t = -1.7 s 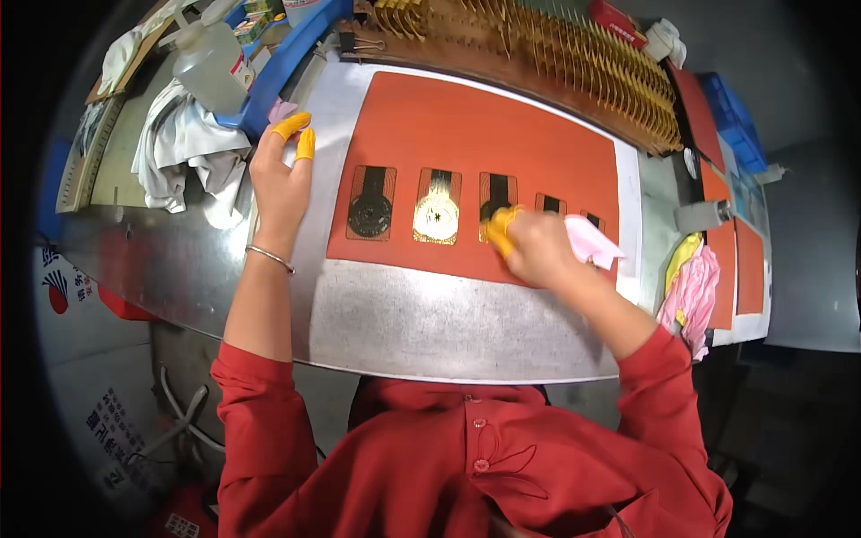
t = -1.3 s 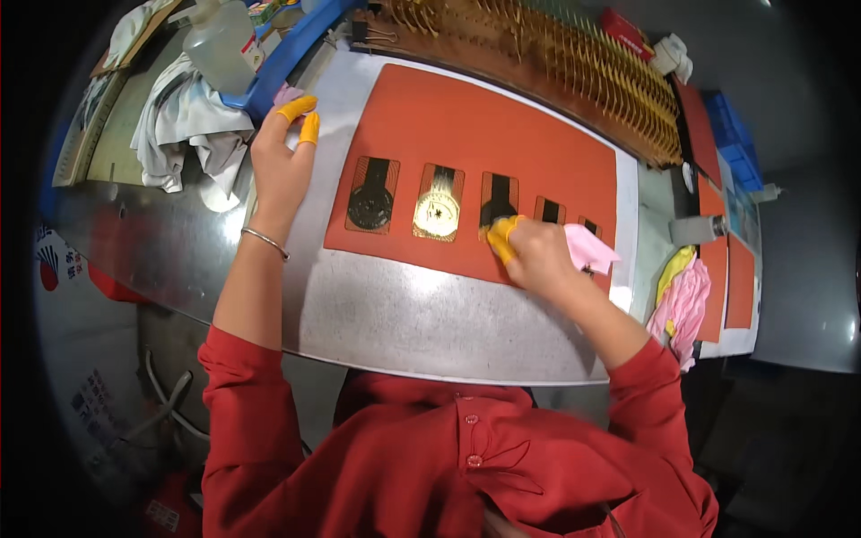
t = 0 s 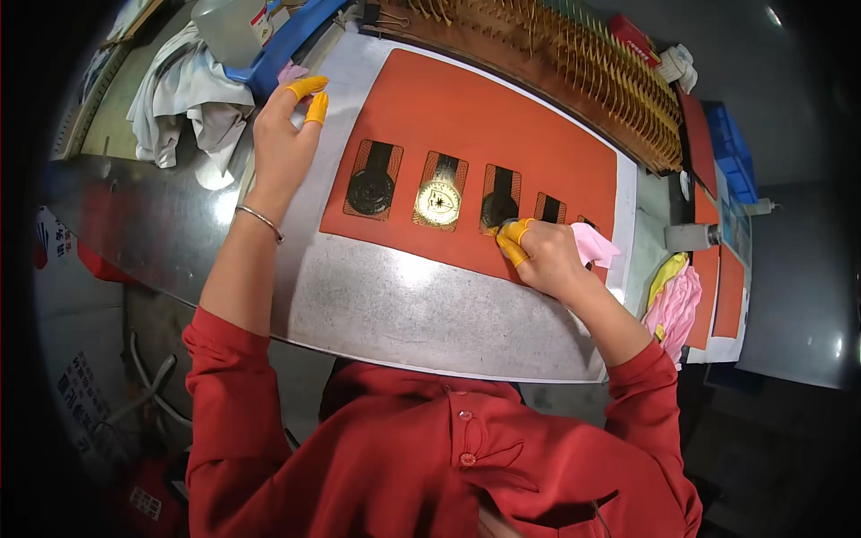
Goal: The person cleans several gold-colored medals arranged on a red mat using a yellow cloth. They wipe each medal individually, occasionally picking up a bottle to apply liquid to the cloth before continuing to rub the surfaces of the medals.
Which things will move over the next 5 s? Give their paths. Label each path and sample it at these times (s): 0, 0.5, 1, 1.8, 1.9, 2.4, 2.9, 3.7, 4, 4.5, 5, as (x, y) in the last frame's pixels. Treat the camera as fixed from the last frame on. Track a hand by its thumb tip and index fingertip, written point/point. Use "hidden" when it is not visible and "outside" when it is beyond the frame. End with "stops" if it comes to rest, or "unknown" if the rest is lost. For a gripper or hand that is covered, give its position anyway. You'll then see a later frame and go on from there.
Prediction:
pink cloth wrapped into a polishing pad: (591, 245) (593, 226) (594, 216) (592, 215) (592, 218) (581, 223) (590, 204) (602, 230) (599, 227) (597, 205) (595, 224)
right hand: (507, 240)/(513, 237) (508, 219)/(513, 217) (509, 183)/(511, 180) (507, 166)/(518, 172) (508, 177)/(516, 178) (491, 218)/(498, 215) (498, 179)/(504, 175) (521, 208)/(523, 205) (516, 217)/(518, 212) (516, 194)/(518, 191) (508, 222)/(516, 216)

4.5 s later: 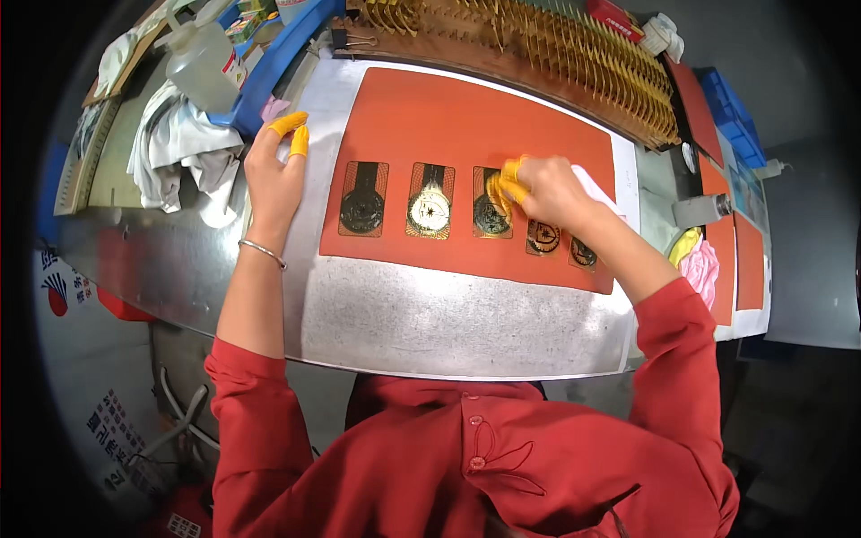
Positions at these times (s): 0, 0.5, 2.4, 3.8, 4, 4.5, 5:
pink cloth wrapped into a polishing pad: (593, 191) (593, 211) (573, 232) (260, 54) (255, 44) (258, 34) (679, 261)
translucent squeeze bottle: (204, 70) (204, 70) (204, 70) (221, 68) (221, 63) (212, 54) (209, 65)
left hand: (302, 134)/(303, 117) (309, 135)/(310, 118) (314, 137)/(316, 119) (236, 87)/(205, 81) (236, 85)/(205, 80) (226, 85)/(200, 79) (474, 230)/(486, 144)
right hand: (510, 191)/(512, 188) (506, 220)/(512, 214) (487, 271)/(492, 267) outside outside outside (694, 184)/(687, 192)

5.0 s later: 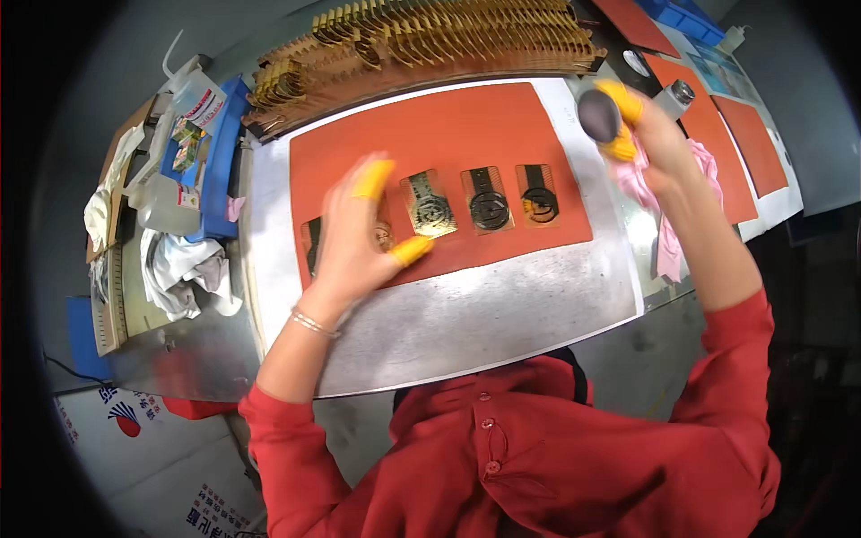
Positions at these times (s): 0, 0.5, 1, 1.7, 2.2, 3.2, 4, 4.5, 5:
pink cloth wrapped into a polishing pad: (632, 175) (628, 233) (594, 217) (576, 208) (581, 207) (577, 178) (585, 179) (580, 177) (592, 180)
left hand: (416, 237)/(384, 161) (538, 216)/(543, 160) (271, 205)/(255, 186) (282, 223)/(273, 209) (288, 223)/(281, 208) stops
right hand: (607, 85)/(601, 97) (604, 171)/(598, 177) (487, 217)/(498, 211) (488, 203)/(499, 202) (485, 213)/(496, 208) (503, 212)/(505, 206) (507, 199)/(505, 196) (493, 186)/(502, 183) (508, 200)/(511, 196)

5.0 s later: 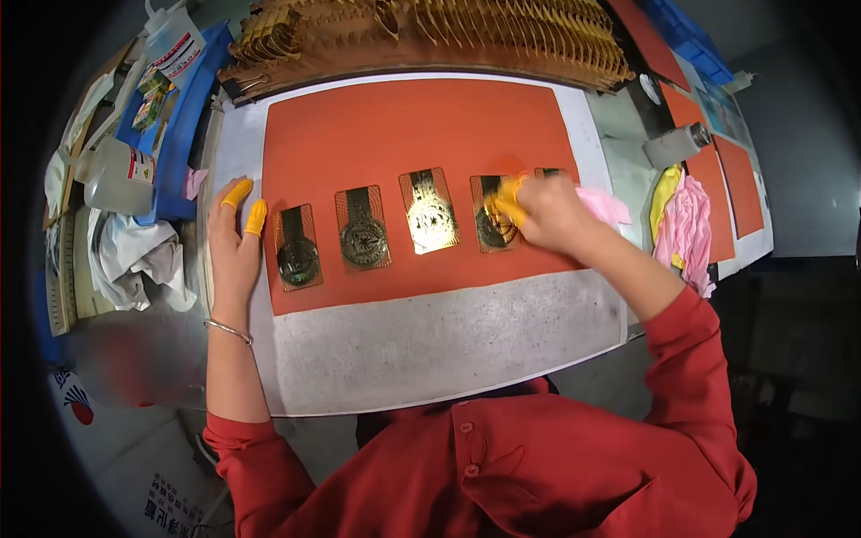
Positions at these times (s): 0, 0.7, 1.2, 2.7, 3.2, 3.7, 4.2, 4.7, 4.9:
pink cloth wrapped into a polishing pad: (600, 206) (596, 198) (597, 203) (602, 198) (602, 205) (587, 183) (585, 196) (600, 195) (586, 203)
right hand: (506, 212)/(511, 208) (512, 225)/(514, 223) (506, 224)/(510, 220) (514, 204)/(515, 200) (520, 226)/(526, 221) (494, 191)/(499, 185) (505, 240)/(510, 233) (508, 207)/(515, 202) (499, 228)/(506, 222)

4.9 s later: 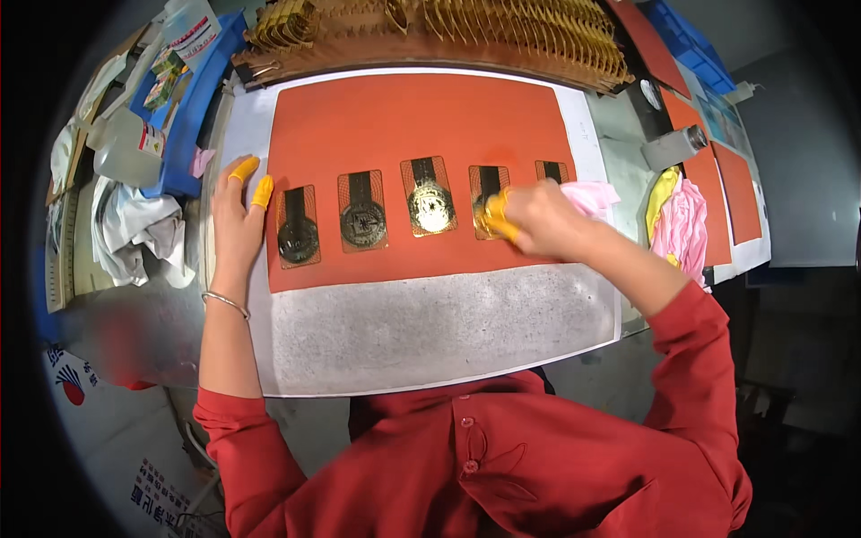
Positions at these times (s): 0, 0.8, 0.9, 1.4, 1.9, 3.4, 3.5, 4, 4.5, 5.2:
pink cloth wrapped into a polishing pad: (588, 199) (584, 177) (586, 196) (597, 195) (577, 187) (164, 111) (162, 109) (159, 123) (534, 130) (625, 278)
translucent squeeze bottle: (128, 149) (128, 149) (128, 149) (128, 149) (128, 149) (148, 136) (146, 134) (141, 144) (129, 148) (129, 148)
left hand: (262, 183)/(255, 164) (262, 180)/(255, 162) (258, 185)/(251, 166) (260, 177)/(252, 160) (260, 182)/(253, 164) (160, 140)/(135, 141) (160, 139)/(136, 140) (154, 144)/(132, 146) (213, 172)/(159, 137) (541, 231)/(551, 165)
right hand: (502, 219)/(508, 214) (495, 182)/(502, 180) (503, 214)/(509, 211) (499, 197)/(503, 192) (477, 199)/(485, 195) (144, 39)/(131, 49) (143, 40)/(131, 51) (136, 45)/(123, 57) outside/(514, 4) (610, 214)/(602, 221)

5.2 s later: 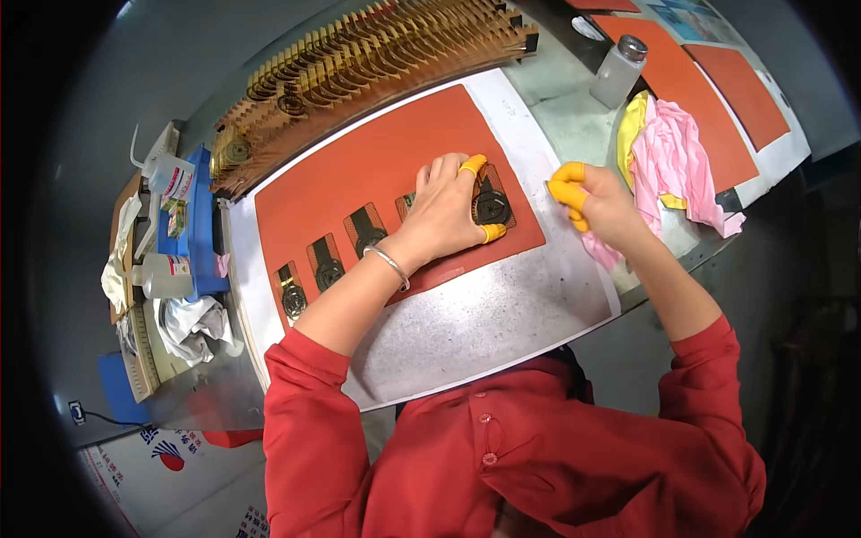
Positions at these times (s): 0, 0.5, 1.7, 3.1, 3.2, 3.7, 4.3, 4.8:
pink cloth wrapped into a polishing pad: (599, 246) (606, 217) (588, 197) (596, 206) (596, 198) (586, 176) (574, 149) (572, 151)
left hand: (497, 227)/(482, 160) (246, 255)/(228, 240) (269, 260)/(263, 244) stops
right hand: (554, 184)/(552, 194) (500, 209)/(510, 208) (493, 202)/(504, 198) (517, 220)/(520, 217) (509, 207)/(515, 206) (513, 189)/(515, 185) (502, 163)/(508, 161) (495, 172)/(503, 167)

